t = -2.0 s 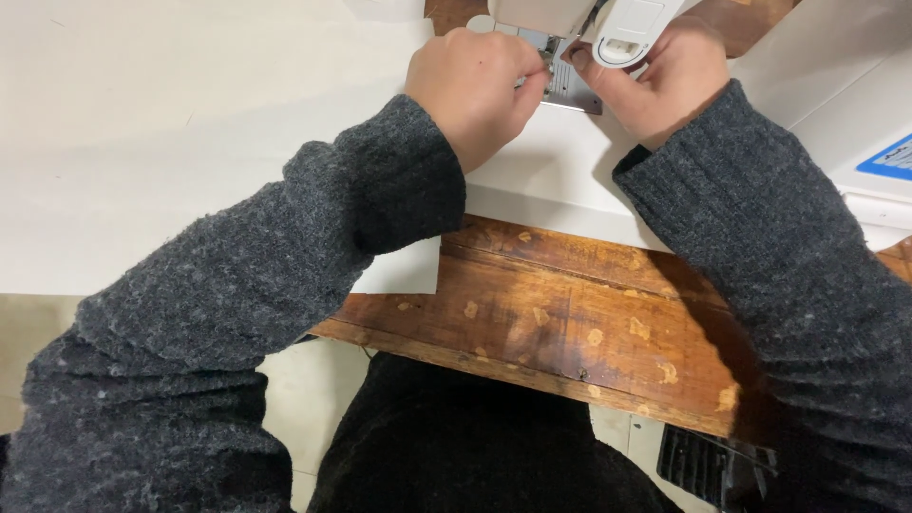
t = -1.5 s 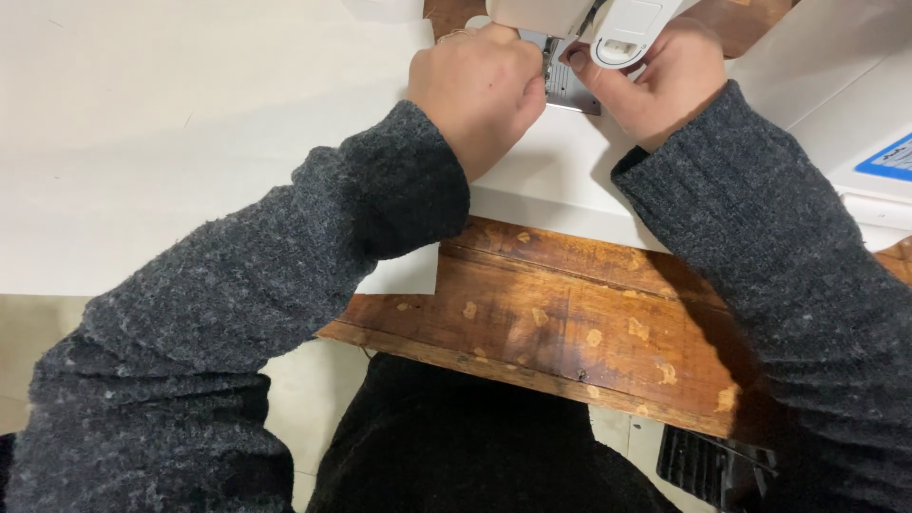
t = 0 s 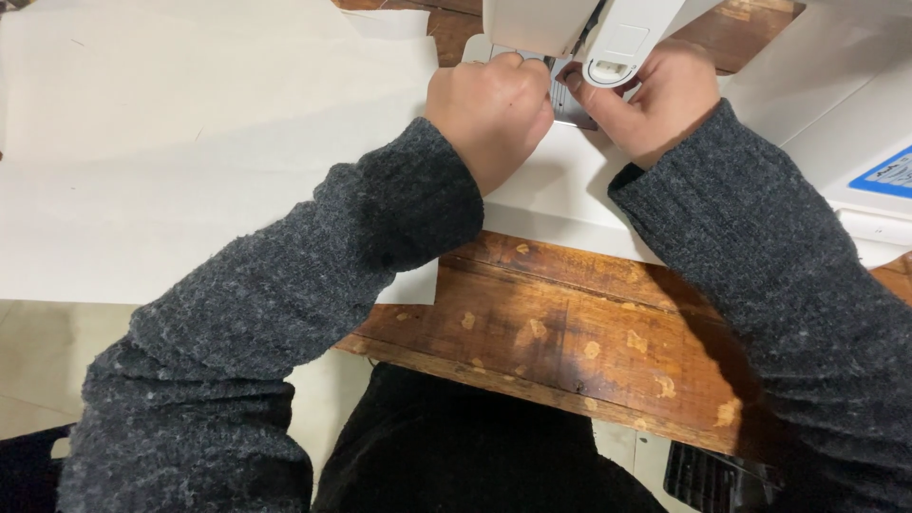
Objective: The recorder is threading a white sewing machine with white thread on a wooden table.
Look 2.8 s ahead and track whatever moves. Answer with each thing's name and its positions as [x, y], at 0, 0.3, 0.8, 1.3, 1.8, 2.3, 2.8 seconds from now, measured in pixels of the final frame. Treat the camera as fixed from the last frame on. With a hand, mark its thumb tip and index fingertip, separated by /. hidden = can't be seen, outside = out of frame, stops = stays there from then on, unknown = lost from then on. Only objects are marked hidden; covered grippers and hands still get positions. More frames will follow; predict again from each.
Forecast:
thin metal sewing machine needle: hidden [526, 88] [457, 55] hidden hidden hidden hidden
left hand: [538, 102]/[520, 99] [510, 84]/[500, 92] [448, 49]/[438, 50] [497, 77]/[488, 83] [531, 97]/[518, 102] [537, 94]/[525, 93] [537, 97]/[526, 97]

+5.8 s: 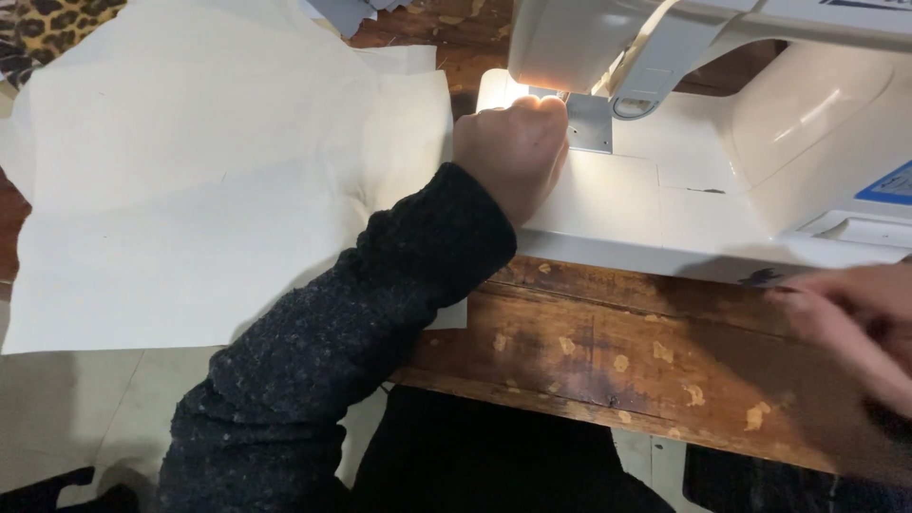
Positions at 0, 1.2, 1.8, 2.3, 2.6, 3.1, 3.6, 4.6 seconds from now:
right hand: [837, 327]/[819, 302] [571, 111]/[571, 100] [571, 107]/[573, 95] [570, 107]/[572, 95] [570, 106]/[573, 94] [570, 110]/[571, 95] stops

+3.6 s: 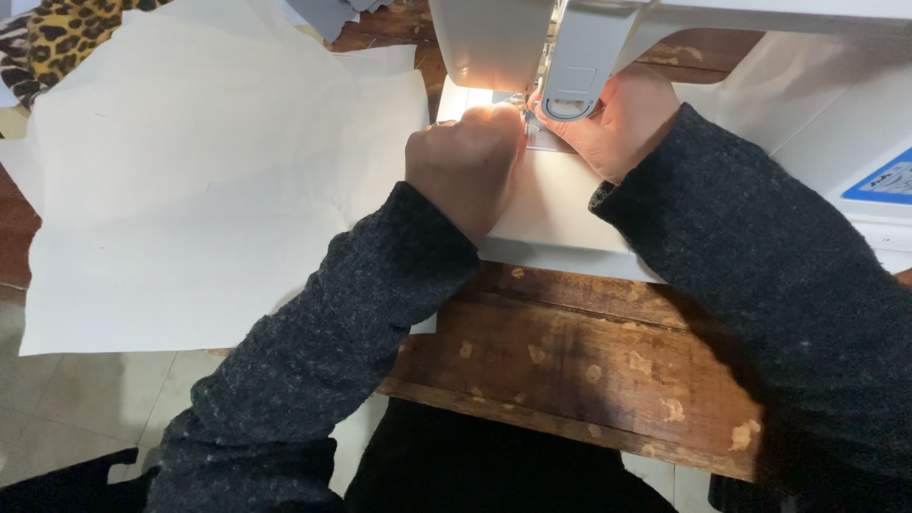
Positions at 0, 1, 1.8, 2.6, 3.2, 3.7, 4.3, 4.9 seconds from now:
thin metal sewing machine needle: [524, 107] hidden [520, 103] [519, 105] [521, 105] [519, 104] [522, 104] [565, 167]
left hand: [521, 138]/[502, 142] [523, 137]/[506, 142] [515, 134]/[503, 144] [516, 125]/[497, 136] [516, 124]/[494, 138] [517, 123]/[495, 134] [522, 125]/[498, 133] [553, 169]/[536, 170]
right hand: [539, 114]/[543, 98] [539, 117]/[541, 104] [546, 108]/[550, 91] [546, 109]/[550, 92] [545, 107]/[549, 92] [548, 110]/[552, 93] [549, 108]/[554, 96] [590, 206]/[595, 183]

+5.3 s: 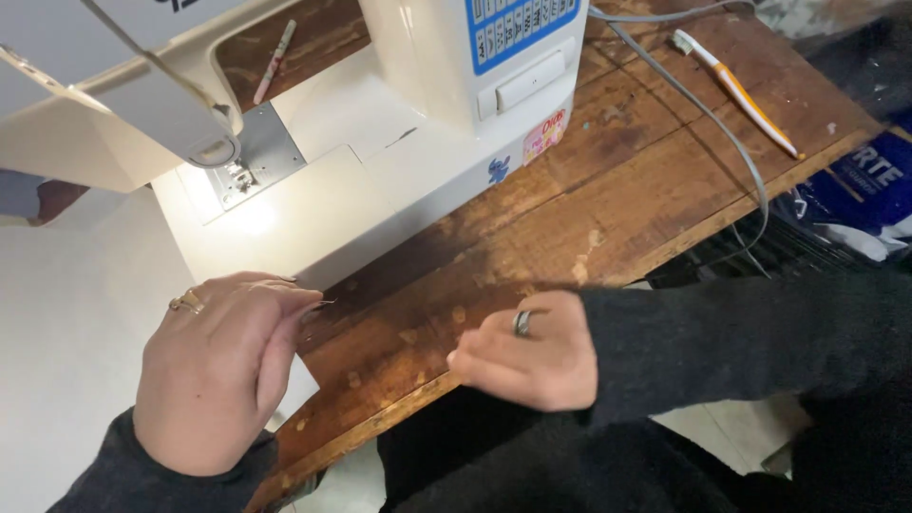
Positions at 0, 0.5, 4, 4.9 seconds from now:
thin metal sewing machine needle: [326, 301] hidden hidden [221, 192]
left hand: [297, 315]/[300, 303] [334, 284]/[326, 277] [281, 377]/[306, 387] [225, 209]/[212, 223]
right hand: [498, 371]/[461, 352] [372, 315]/[326, 283] unknown

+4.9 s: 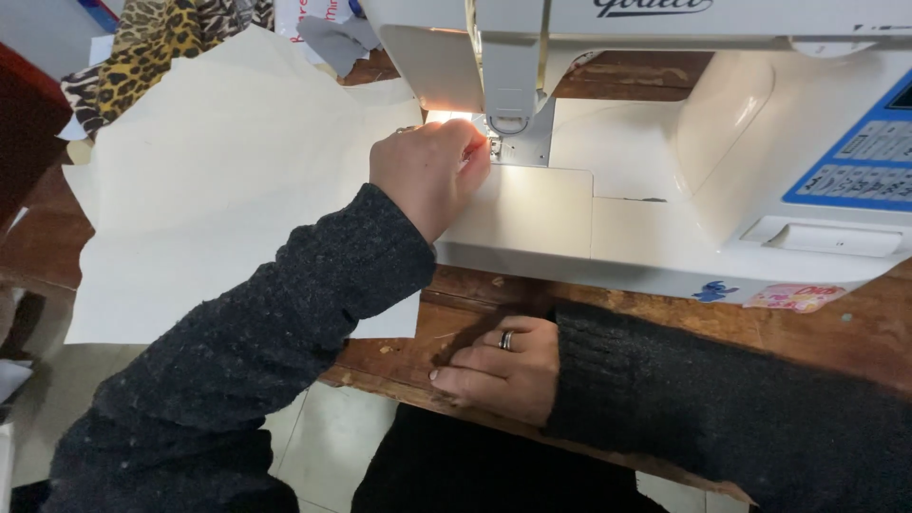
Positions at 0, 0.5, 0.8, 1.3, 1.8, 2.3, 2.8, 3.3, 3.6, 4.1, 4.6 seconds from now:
right hand: [460, 399]/[436, 376] [457, 408]/[436, 383] [455, 413]/[434, 382] stops

